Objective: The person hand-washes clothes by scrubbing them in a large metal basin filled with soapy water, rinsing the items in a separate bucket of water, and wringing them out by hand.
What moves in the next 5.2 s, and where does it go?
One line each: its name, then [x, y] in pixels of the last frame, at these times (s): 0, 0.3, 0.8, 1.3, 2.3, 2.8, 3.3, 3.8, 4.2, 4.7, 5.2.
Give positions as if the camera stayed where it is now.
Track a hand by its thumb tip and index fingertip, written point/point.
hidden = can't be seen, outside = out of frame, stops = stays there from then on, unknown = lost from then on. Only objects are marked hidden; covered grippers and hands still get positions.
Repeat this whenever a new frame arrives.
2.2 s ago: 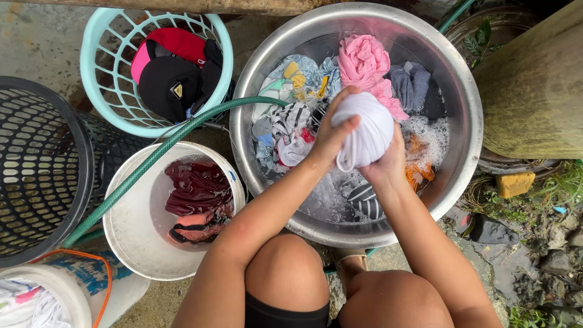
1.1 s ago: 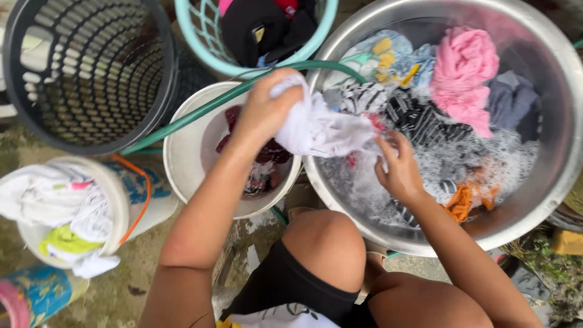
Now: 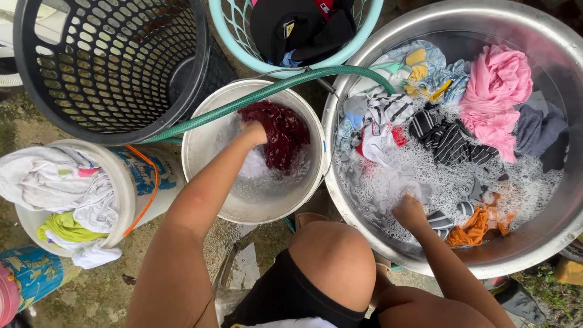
plain white garment: [254, 164] [255, 172] [269, 163] [292, 154] [305, 180] stops
white jersey with red trim: [381, 143] [381, 143] [381, 143] [381, 143] [491, 177] [416, 171] [431, 198] [416, 178] [409, 183] outside [510, 189]
left hand: [277, 129]/[268, 118] [276, 137]/[274, 125] [275, 151]/[275, 141] [287, 156]/[269, 137] [468, 165]/[444, 157] [385, 185]/[385, 177] [395, 211]/[407, 215] [381, 184]/[386, 182] [415, 172]/[414, 165] [497, 219]/[535, 144] [540, 206]/outside
right hand: [397, 206]/[405, 202] [397, 208]/[404, 205] [395, 207]/[402, 204] [396, 197]/[402, 196] outside [407, 211]/[416, 183] [415, 170]/[417, 149] [440, 202]/[430, 177] [445, 202]/[451, 179] outside [559, 199]/[509, 194]

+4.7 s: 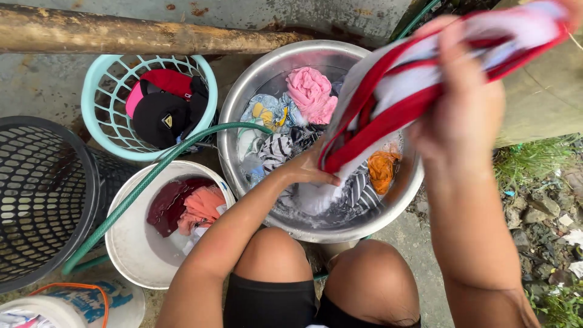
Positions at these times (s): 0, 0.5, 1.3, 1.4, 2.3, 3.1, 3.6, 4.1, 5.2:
white jersey with red trim: [401, 96] [366, 157] [305, 139] [304, 139] [317, 190] [183, 244] [194, 250] hidden [179, 247]
black pinstriped garment: [308, 137] [308, 137] [308, 137] [308, 137] [308, 137] [326, 157] [334, 153] [321, 159] [323, 143]
left hand: [338, 183]/[332, 127] [356, 160]/[365, 126] [264, 120]/[297, 111] [269, 122]/[296, 117] [330, 182]/[322, 181] [180, 247]/[159, 224] [230, 245]/[224, 232] [253, 193]/[248, 184] [290, 122]/[310, 124]
right hand: [457, 47]/[451, 44] [378, 149]/[363, 161] [360, 127]/[317, 128] [353, 130]/[315, 134] [299, 235]/[293, 227] [318, 199]/[320, 194] [332, 205]/[323, 196] [350, 160]/[345, 162] [342, 130]/[327, 129]

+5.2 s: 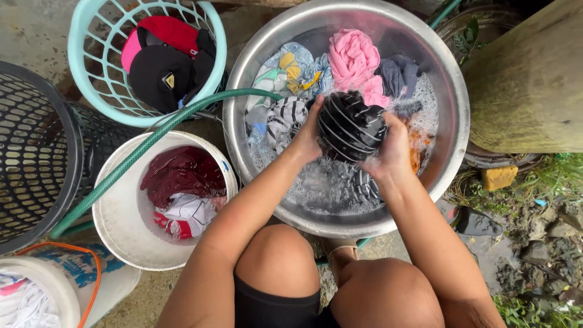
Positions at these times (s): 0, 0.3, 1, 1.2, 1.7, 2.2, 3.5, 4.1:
black pinstriped garment: [351, 128] [339, 125] [327, 183] [316, 198] [172, 175] [210, 200] [199, 209] [199, 209]
gray garment with white stripes: [366, 189] [366, 189] [366, 189] [366, 189] [380, 175] [342, 186] [445, 137] [357, 126]
left hand: [316, 98]/[338, 103] [341, 120]/[342, 96] [355, 178]/[354, 181] [341, 191]/[334, 186] [176, 147]/[160, 146] [224, 207]/[210, 193] [366, 148]/[364, 115] [314, 103]/[339, 94]
right hand: [377, 116]/[359, 113] [374, 125]/[345, 125] [308, 213]/[306, 209] [307, 222]/[301, 223] [359, 209]/[370, 189] [348, 185]/[355, 163] [556, 133]/[551, 134] [408, 115]/[379, 114]

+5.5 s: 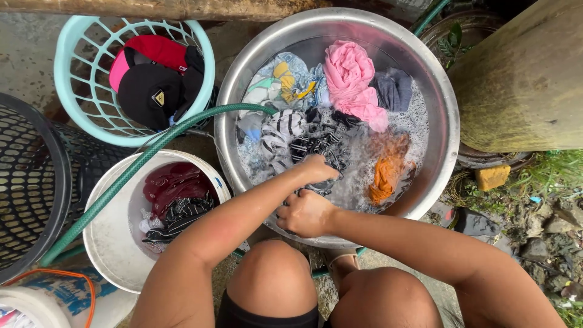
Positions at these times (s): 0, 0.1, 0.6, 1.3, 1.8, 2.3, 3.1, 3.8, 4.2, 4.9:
gray garment with white stripes: [314, 185] [296, 187] [165, 195] [193, 194] [157, 208] [184, 209] stops
black garment with gray and white stripes: [321, 146] [321, 146] [320, 148] [323, 176] [325, 181] [319, 178] [342, 148] [347, 166] [358, 154] [339, 157]
left hand: [336, 172]/[325, 168] [319, 151]/[306, 140] [138, 191]/[114, 176] [193, 194]/[187, 183] [100, 250]/[86, 238] [222, 194]/[213, 169] [305, 119]/[293, 117] [309, 166]/[314, 161] [355, 135]/[356, 130] [321, 178]/[325, 142]
right hand: [295, 226]/[291, 222] [300, 220]/[291, 212] [325, 186]/[324, 170] [331, 198]/[329, 183] [342, 196]/[343, 187] [342, 141]/[348, 147] [410, 151]/[413, 149] [343, 193]/[346, 178] [344, 179]/[350, 165] [364, 164]/[355, 158]

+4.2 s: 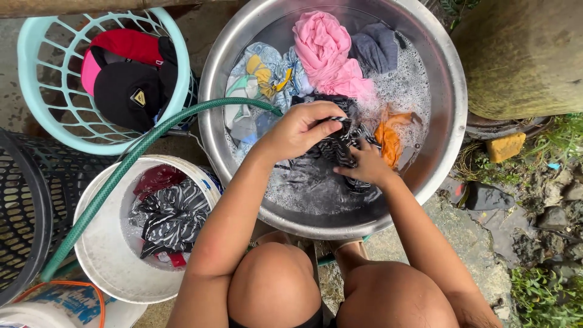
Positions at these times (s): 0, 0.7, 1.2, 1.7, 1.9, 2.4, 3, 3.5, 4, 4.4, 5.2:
black garment with gray and white stripes: [348, 146] [330, 149] [378, 91] [347, 113] [353, 113] [311, 190] [195, 173] [220, 191] [205, 182] [182, 197] [182, 197]
white garment with black stripes: [279, 123] [279, 123] [279, 123] [279, 123] [279, 123] [279, 123] [279, 123] [328, 147] [317, 156] [354, 128] [310, 144]
left hand: [339, 127]/[341, 121] [314, 170]/[316, 131] [347, 111]/[331, 64] [329, 123]/[337, 83] [330, 110]/[336, 86] [343, 167]/[341, 171] [141, 163]/[139, 162] [187, 229]/[162, 199] [174, 204]/[167, 196] [221, 192]/[205, 159] [299, 178]/[304, 164]
right hand: [338, 171]/[343, 154] [358, 154]/[347, 147] [428, 91]/[425, 81] [374, 91]/[353, 90] [390, 88]/[365, 88] [300, 214]/[296, 206] [322, 158]/[322, 146] [329, 189]/[329, 169] [336, 165]/[340, 166] [429, 105]/[426, 119] [345, 175]/[338, 162]

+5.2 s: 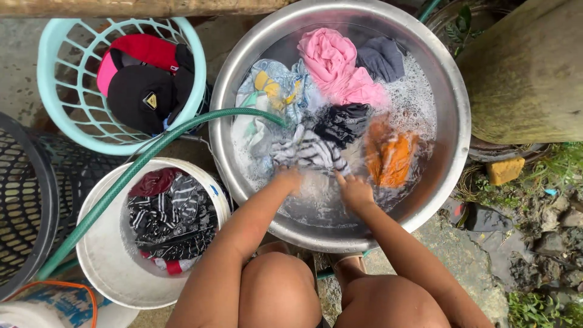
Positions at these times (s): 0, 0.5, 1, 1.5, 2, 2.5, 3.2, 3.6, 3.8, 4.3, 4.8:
white garment with black stripes: [312, 153] [386, 133] [368, 156] [337, 141] [333, 173] [259, 165] [204, 197] [203, 207] [194, 199] [193, 204] [193, 204]
orange garment: [392, 157] [392, 157] [392, 157] [392, 157] [392, 157] [392, 157] [348, 170] [341, 184] [338, 192] [408, 136] [320, 130]
left hand: [299, 186]/[305, 173] [321, 168]/[316, 143] [339, 161]/[371, 132] [337, 139]/[344, 118] [342, 144]/[344, 149] [248, 141]/[244, 140] [225, 210]/[214, 200] [209, 199]/[202, 199] [189, 200]/[181, 193] [338, 160]/[342, 130] [287, 119]/[308, 102]
right hand: [345, 185]/[339, 172] [460, 117]/[443, 120] [374, 134]/[348, 132] [367, 134]/[335, 131] [323, 174]/[329, 173] [338, 137]/[346, 121] [331, 195]/[334, 169] [344, 192]/[342, 182] [356, 185]/[358, 183] [508, 129]/[508, 110] [366, 121]/[340, 118]

